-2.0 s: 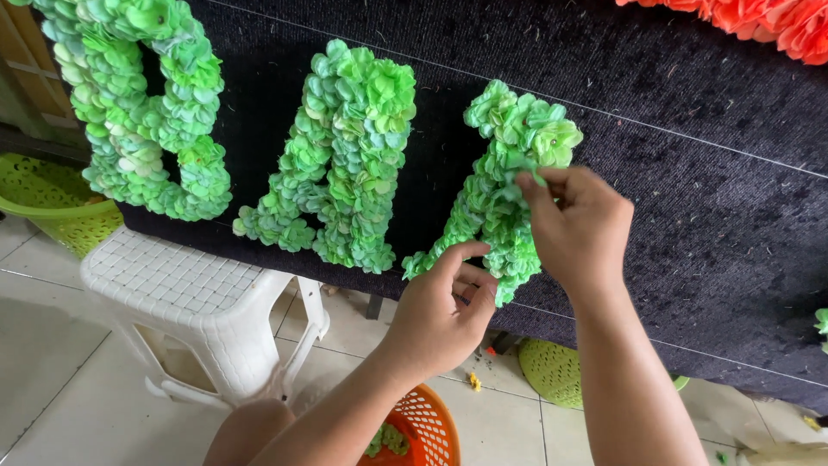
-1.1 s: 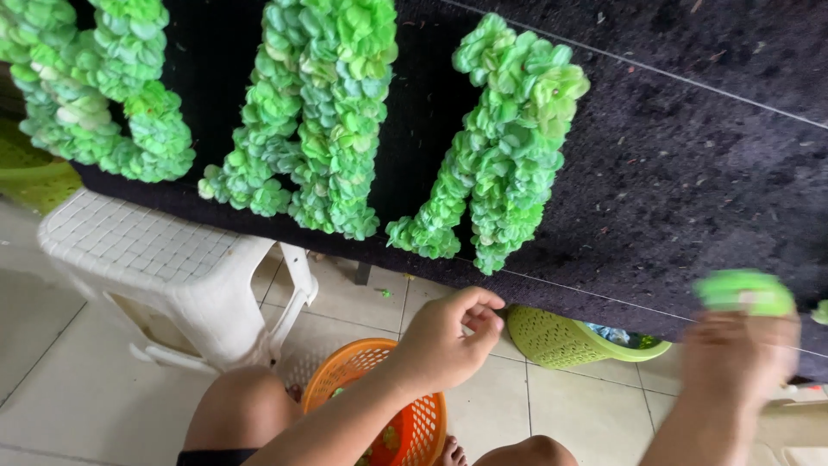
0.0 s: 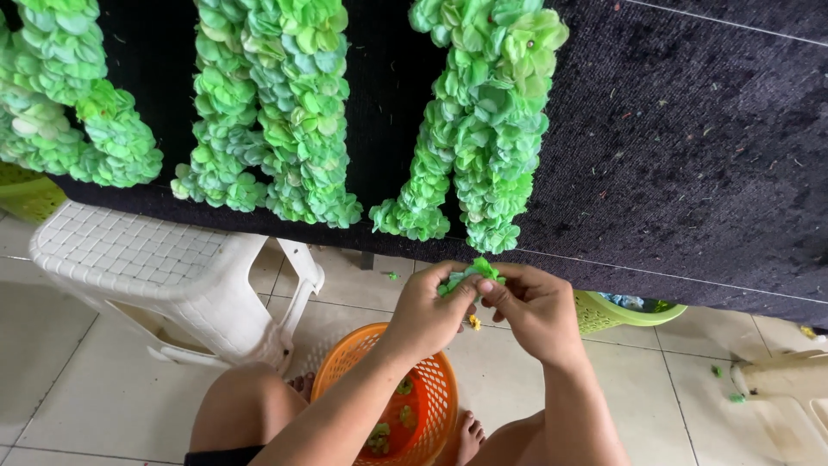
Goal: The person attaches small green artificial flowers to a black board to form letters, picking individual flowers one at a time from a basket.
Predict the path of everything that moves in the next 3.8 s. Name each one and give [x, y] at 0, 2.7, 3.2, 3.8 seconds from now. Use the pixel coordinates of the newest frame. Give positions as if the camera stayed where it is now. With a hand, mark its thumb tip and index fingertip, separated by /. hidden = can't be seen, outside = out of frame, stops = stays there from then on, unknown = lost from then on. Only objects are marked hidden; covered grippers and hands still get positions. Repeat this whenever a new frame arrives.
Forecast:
bunch of green artificial flowers: hidden [700, 223] [486, 252] [502, 238]
left hand: [480, 273]/[481, 280] [532, 281]/[524, 269] [488, 251]/[485, 249] [515, 243]/[504, 238]
right hand: [490, 273]/[495, 261] [730, 228]/[726, 240] [543, 216]/[536, 207] [553, 207]/[544, 200]

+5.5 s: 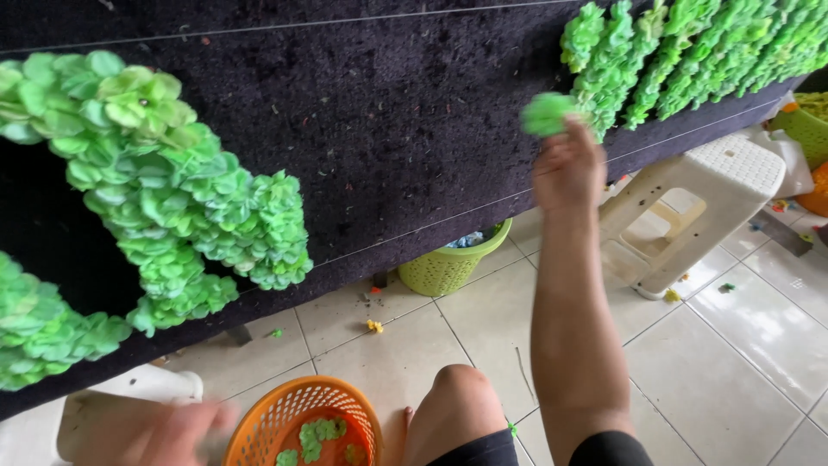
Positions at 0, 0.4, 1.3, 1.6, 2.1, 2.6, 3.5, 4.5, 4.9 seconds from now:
bunch of green artificial flowers: [549, 114] [272, 283] [291, 275] [283, 238] hidden hidden hidden hidden hidden
left hand: outside/[237, 426] [287, 281]/[276, 268] [321, 274]/[315, 266] [297, 256]/[270, 208] [305, 231]/[312, 202] [240, 179]/[258, 182] [272, 233]/[249, 181] [285, 149]/[259, 208] [307, 190]/[296, 183]
right hand: [567, 120]/[568, 115] [305, 262]/[297, 251] [307, 162]/[308, 159] [289, 226]/[288, 227] [284, 149]/[309, 111] [284, 145]/[293, 145] [303, 186]/[298, 184] [568, 66]/[541, 82] [593, 56]/[589, 52]

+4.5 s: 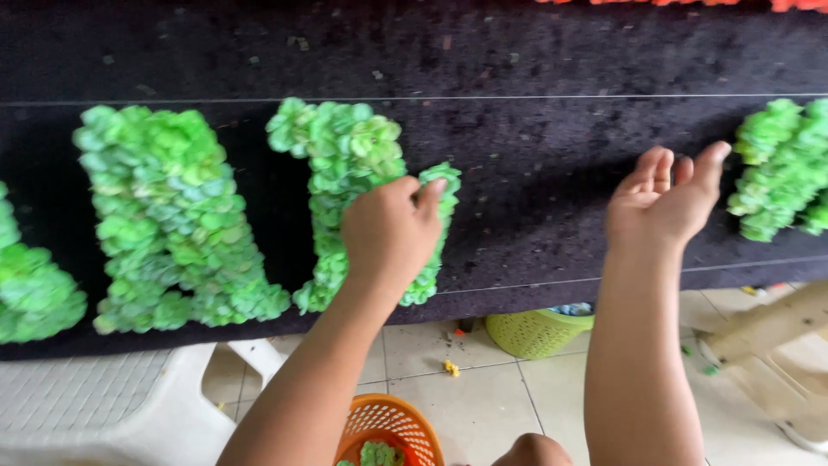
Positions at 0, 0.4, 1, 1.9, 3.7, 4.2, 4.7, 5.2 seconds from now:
bunch of green artificial flowers: [766, 129] [750, 125] [410, 251] [390, 227] hidden hidden hidden hidden
bunch of green artificial flowers: hidden hidden hidden hidden [495, 253] [389, 186] [396, 144] hidden
left hand: [442, 184]/[412, 227] [461, 219]/[451, 212] [420, 261]/[423, 239] [408, 234]/[413, 221] [448, 297]/[441, 251] [382, 194]/[388, 197] [392, 145]/[398, 126] [406, 190]/[431, 109]
right hand: [726, 149]/[687, 160] [754, 142]/[750, 137] [441, 241]/[432, 221] [467, 163]/[463, 158] [514, 264]/[510, 246] [459, 141]/[458, 135] [439, 105]/[457, 116] [465, 102]/[466, 86]

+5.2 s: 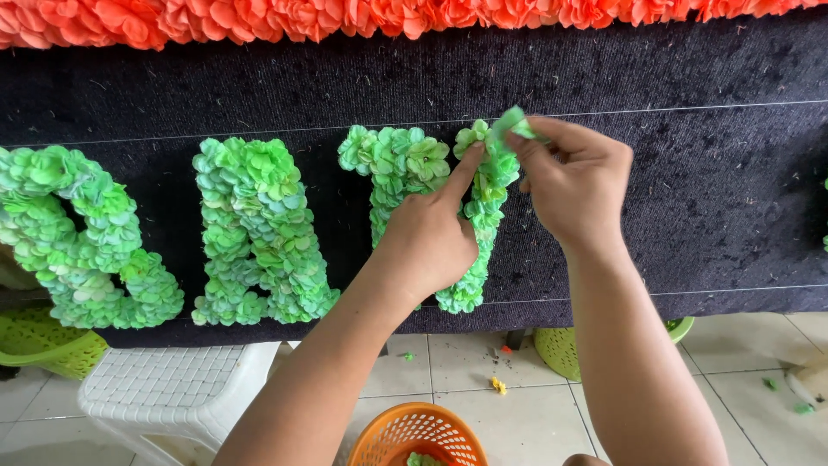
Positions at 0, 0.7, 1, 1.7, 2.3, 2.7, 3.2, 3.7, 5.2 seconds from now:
bunch of green artificial flowers: hidden hidden hidden hidden hidden hidden outside [605, 296] [428, 335]
left hand: [455, 224]/[480, 147] [474, 211]/[492, 141] [472, 215]/[501, 144] [478, 206]/[529, 135] [368, 422]/[360, 423] outside outside [481, 387]/[475, 349] [434, 340]/[436, 340]
right hand: [514, 138]/[515, 123] [509, 167]/[508, 174] [518, 143]/[537, 150] [536, 187]/[535, 208] [505, 403]/[504, 405] [679, 359]/[675, 355] outside [616, 302]/[622, 305] [454, 292]/[464, 289]

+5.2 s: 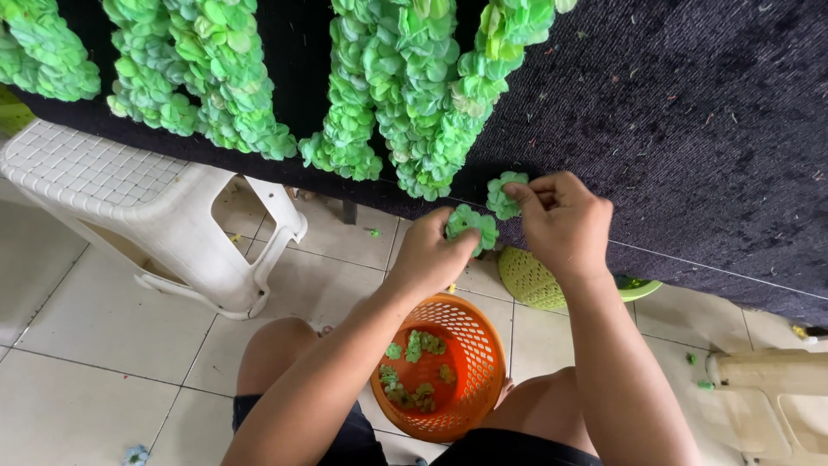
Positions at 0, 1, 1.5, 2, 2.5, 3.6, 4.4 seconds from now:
bunch of green artificial flowers: [471, 228] [481, 216] [487, 210] hidden hidden hidden hidden
small green artificial flower: [507, 194] [507, 212] hidden hidden hidden hidden hidden
left hand: [476, 235]/[476, 235] [470, 262]/[499, 195] [490, 222]/[477, 189] [511, 175]/[497, 192] [519, 232]/[527, 213] [500, 205]/[496, 193] [496, 207]/[499, 194]
right hand: [514, 192]/[525, 192] [526, 193]/[520, 187] [497, 220]/[496, 213] [790, 174]/[780, 165] unknown

